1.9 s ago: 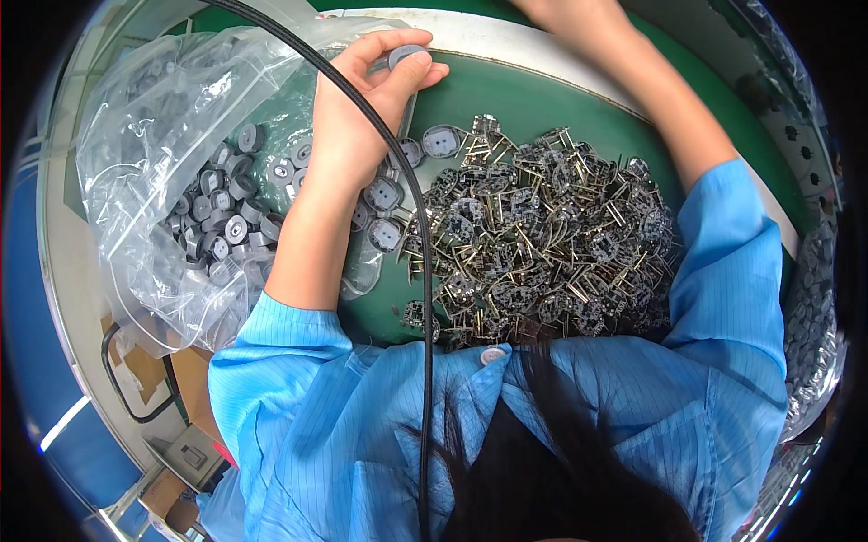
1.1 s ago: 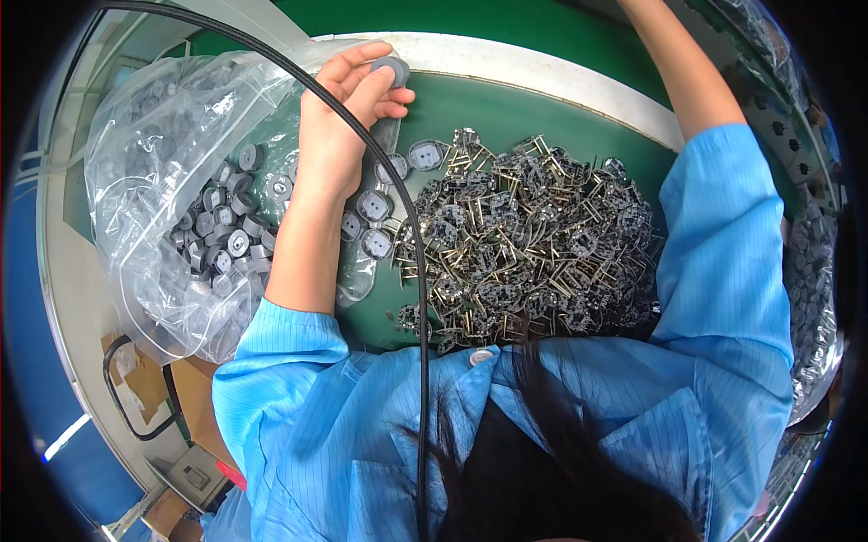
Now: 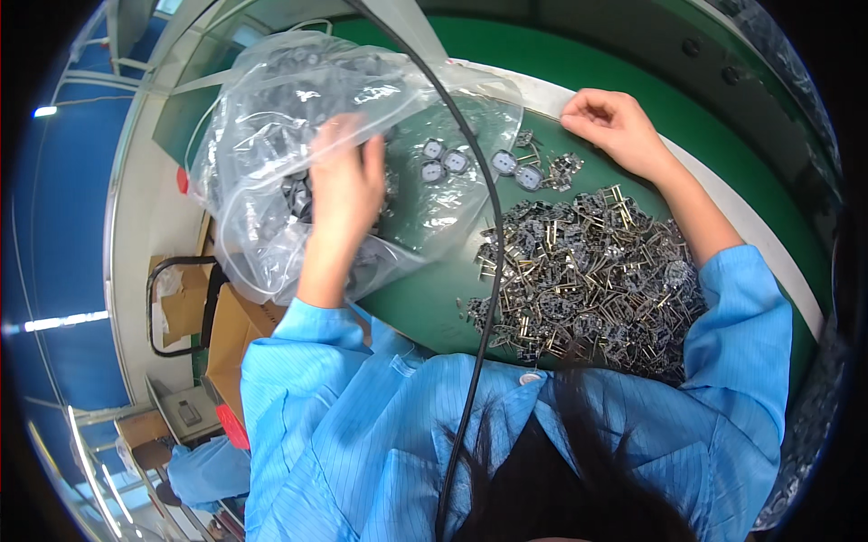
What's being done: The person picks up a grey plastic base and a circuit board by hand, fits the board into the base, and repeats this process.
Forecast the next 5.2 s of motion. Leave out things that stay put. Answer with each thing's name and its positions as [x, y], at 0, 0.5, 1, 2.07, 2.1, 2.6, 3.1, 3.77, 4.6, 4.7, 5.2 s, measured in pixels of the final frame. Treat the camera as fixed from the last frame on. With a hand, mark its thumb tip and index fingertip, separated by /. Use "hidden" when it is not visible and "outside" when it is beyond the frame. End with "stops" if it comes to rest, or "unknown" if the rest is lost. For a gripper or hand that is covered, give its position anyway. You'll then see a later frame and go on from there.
clear plastic bag of grey bases: [319, 163] [316, 163] [317, 113] [348, 133] stops
grey plastic base: [505, 163] [505, 163] [505, 163] hidden hidden [535, 109] [539, 112] [539, 118] [548, 132] [546, 127] [533, 110]
grey plastic base: [529, 178] [529, 178] [529, 178] [576, 103] [571, 103] [568, 95] [578, 115] [574, 120] [577, 131] [577, 127] [559, 111]
small circuit board with pins: hidden hidden hidden [570, 124] [567, 123] [598, 114] [575, 113] [574, 119] [577, 127] [576, 127] [563, 117]
left hand: [378, 143]/[364, 119] [287, 297]/[288, 256] [233, 185]/[234, 167] [539, 112]/[534, 93] [545, 111]/[534, 92] [543, 102]/[546, 80] [535, 106]/[543, 94] [551, 117]/[556, 103] [551, 116]/[563, 114] [551, 114]/[562, 110] [537, 99]/[535, 88]
right hand: [566, 123]/[569, 124] [566, 119]/[570, 119] [566, 125]/[563, 118] [587, 115]/[584, 102] [585, 119]/[584, 106] [600, 111]/[604, 109] [571, 109]/[575, 107] [577, 118]/[584, 112] [574, 126]/[576, 118] [579, 127]/[573, 115] [570, 109]/[578, 95]

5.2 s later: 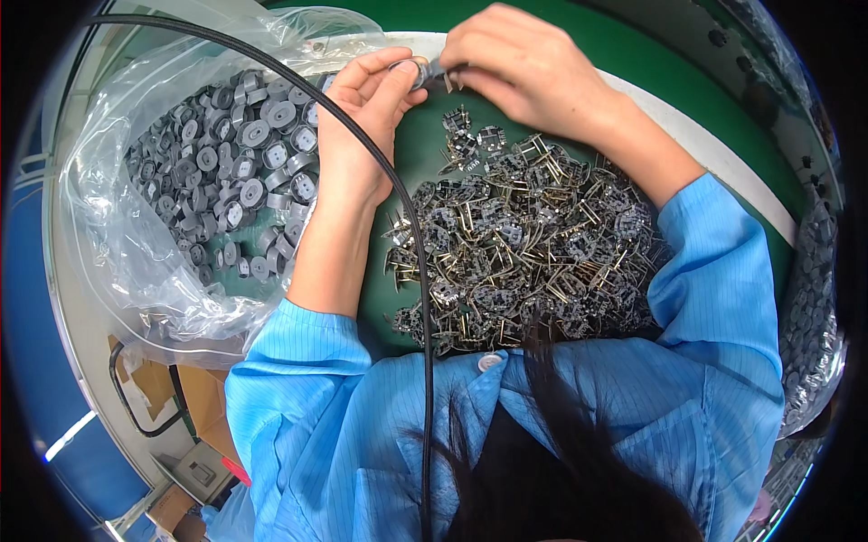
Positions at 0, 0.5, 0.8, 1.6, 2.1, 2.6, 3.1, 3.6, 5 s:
grey plastic base: [411, 75] [411, 77] [411, 78] [416, 83] [443, 94] [460, 13] hidden hidden hidden
small circuit board with pins: [457, 122] [457, 122] [455, 120] [442, 87] [445, 93] [459, 13] hidden hidden hidden
grey plastic base: hidden hidden hidden hidden hidden hidden [345, 80] [371, 69] [451, 91]
grey plastic base: hidden hidden hidden hidden hidden hidden [330, 111] [365, 105] [417, 96]
left hand: [408, 63]/[406, 50] [426, 71]/[414, 46] [416, 68]/[410, 56] [438, 97]/[418, 66] [463, 111]/[441, 75] [391, 82]/[373, 47] [349, 116]/[326, 110] [385, 102]/[363, 98] [450, 108]/[436, 72]
right hand: [452, 64]/[459, 45] outside [460, 112]/[488, 101] [450, 88]/[452, 73] [455, 89]/[464, 70] [462, 11]/outside outside [464, 106]/[470, 86] [455, 78]/[467, 69]

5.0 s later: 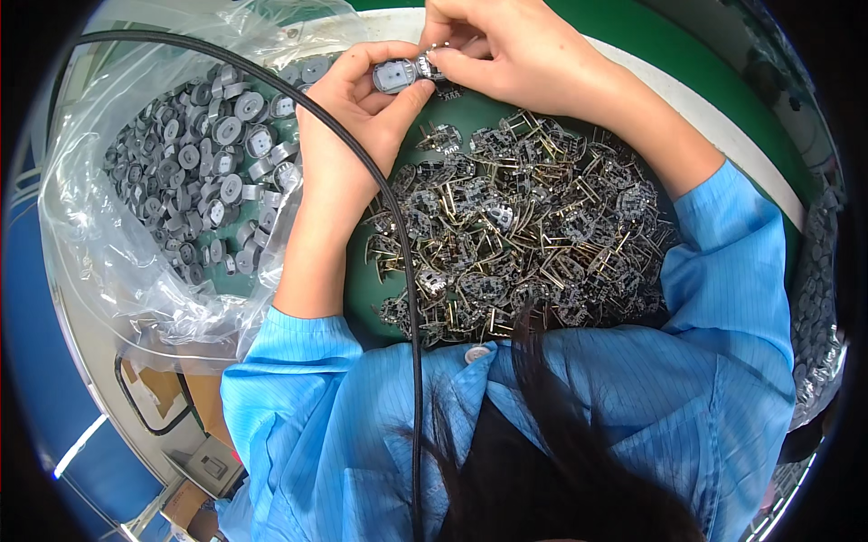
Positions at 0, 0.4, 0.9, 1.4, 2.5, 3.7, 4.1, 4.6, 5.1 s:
grey plastic base: [393, 76] [396, 71] [385, 53] [350, 52] [400, 70] hidden hidden hidden hidden
small circuit board with pins: [448, 89] [448, 89] [448, 89] [448, 89] [397, 67] hidden hidden hidden hidden
grey plastic base: hidden hidden hidden hidden hidden [316, 72] [321, 70] [313, 26] [392, 38]
grey plastic base: hidden hidden hidden hidden hidden [285, 106] [304, 94] [328, 81] [361, 66]
small circuit board with pins: hidden hidden hidden hidden hidden hidden hidden [419, 62] [449, 42]
left hand: [429, 85]/[412, 49] [430, 83]/[414, 42] [380, 53]/[374, 25] [383, 54]/[353, 27] [427, 80]/[397, 51] [276, 108]/[279, 71] [322, 84]/[308, 51] [301, 45]/[292, 27] [370, 51]/[384, 36]
right hand: [432, 53]/[445, 42] [439, 59]/[438, 45] outside outside [397, 65]/[410, 49] outside outside [466, 56]/[449, 46] [444, 59]/[448, 35]

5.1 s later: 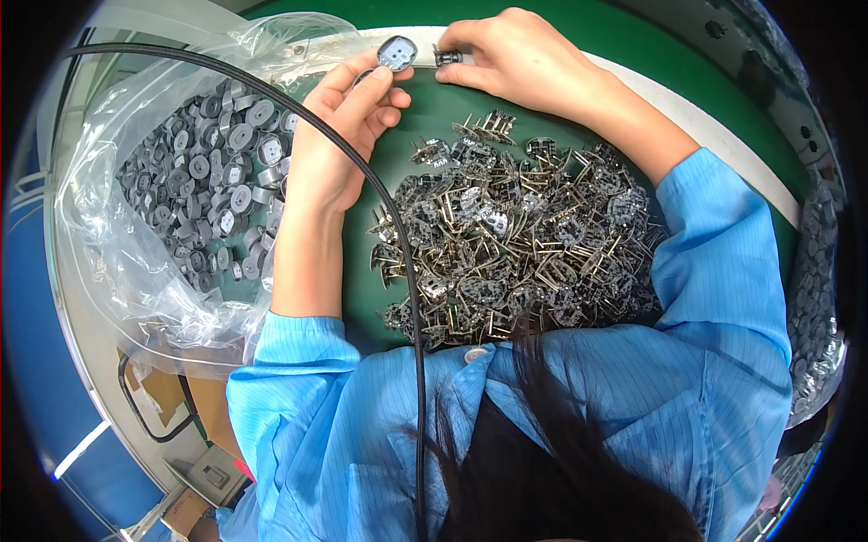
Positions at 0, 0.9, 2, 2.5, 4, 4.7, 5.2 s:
grey plastic base: [396, 54] [422, 74] hidden hidden hidden hidden hidden
grey plastic base: [366, 81] [383, 80] [376, 60] [385, 77] [419, 88] hidden hidden
small circuit board with pins: [449, 57] [424, 66] hidden hidden hidden hidden hidden
small circuit board with pins: [496, 126] [496, 126] [496, 126] [441, 84] [421, 85] hidden hidden
grey plastic base: hidden hidden hidden hidden hidden [301, 115] [304, 67]
left hand: [376, 67]/[388, 52] [395, 81]/[406, 58] [386, 70]/[375, 40] [411, 93]/[384, 63] [438, 103]/[414, 65] [283, 124]/[279, 80] [310, 87]/[294, 62]
right hand: [445, 73]/[448, 50] [419, 65]/[427, 55] outside [450, 66]/[424, 51] [417, 80]/[416, 62] outside [459, 28]/[460, 21]

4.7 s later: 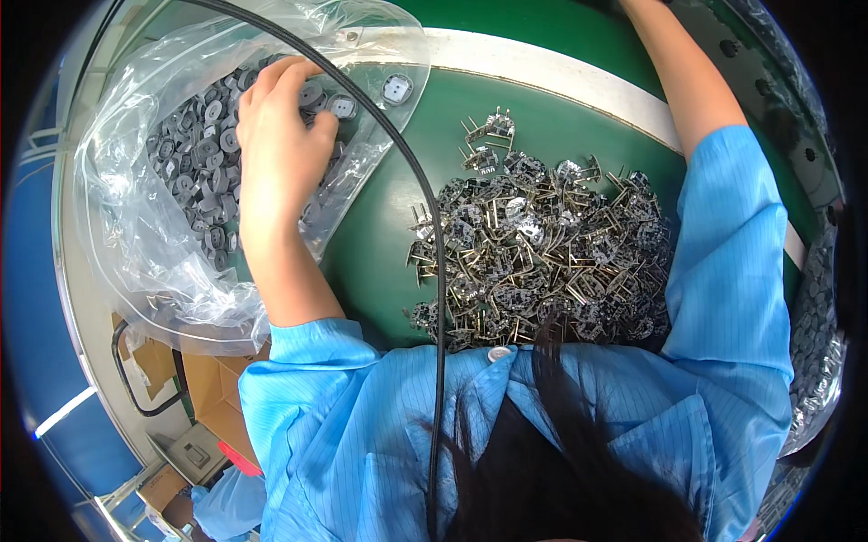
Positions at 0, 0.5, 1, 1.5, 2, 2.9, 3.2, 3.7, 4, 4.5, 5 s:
grey plastic base: [342, 106] [350, 58] [464, 88] [478, 91] [483, 80] hidden hidden hidden hidden hidden hidden
grey plastic base: [311, 98] [327, 91] [425, 80] [437, 88] [444, 82] [392, 63] [420, 77] [458, 100] [462, 94] [467, 92] [467, 69]
small circuit board with pins: [499, 126] [499, 126] [497, 64] [482, 83] [490, 78] hidden hidden hidden hidden hidden hidden
small circuit board with pins: hidden hidden [477, 159] [477, 159] [477, 159] [477, 159] [477, 159] [466, 96] [471, 90] [471, 91] [468, 68]
left hand: [322, 112]/[324, 67] [354, 79]/[340, 52] [446, 95]/[442, 56] [471, 105]/[454, 43] [472, 97]/[452, 39] [411, 62]/[401, 34] [407, 58]/[392, 46] [478, 113]/[454, 75] [484, 111]/[456, 70] [487, 114]/[464, 70] [482, 108]/[457, 61]
right hand: outside [507, 41]/[507, 34] [491, 66]/[492, 65] [483, 74]/[490, 62] [487, 75]/[485, 65] outside [463, 94]/[472, 77] [461, 79]/[466, 69] [465, 74]/[478, 58] [464, 95]/[471, 81] [475, 58]/[478, 47]

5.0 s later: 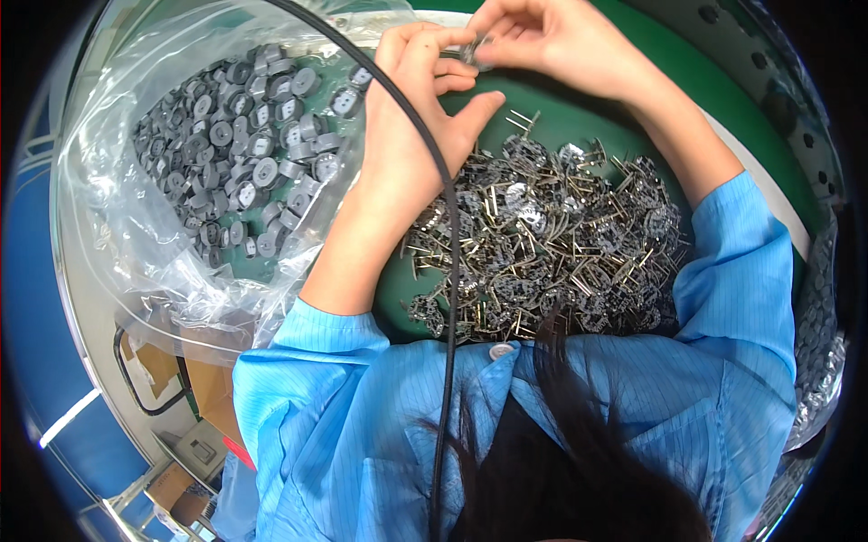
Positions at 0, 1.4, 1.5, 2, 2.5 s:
grey plastic base: hidden [377, 62] [389, 59] [473, 76] [476, 67]
grey plastic base: hidden [348, 85] [363, 80] [434, 73] [437, 68]
small circuit board with pins: hidden [501, 82] [499, 89] [480, 67] [480, 64]
left hand: [489, 93]/[463, 43] [369, 85]/[349, 70] [376, 81]/[358, 63] [444, 68]/[458, 56] [444, 67]/[431, 49]
right hand: [482, 41]/[485, 31] [502, 68]/[497, 54] [497, 82]/[492, 66] [477, 62]/[485, 53] [481, 62]/[483, 47]

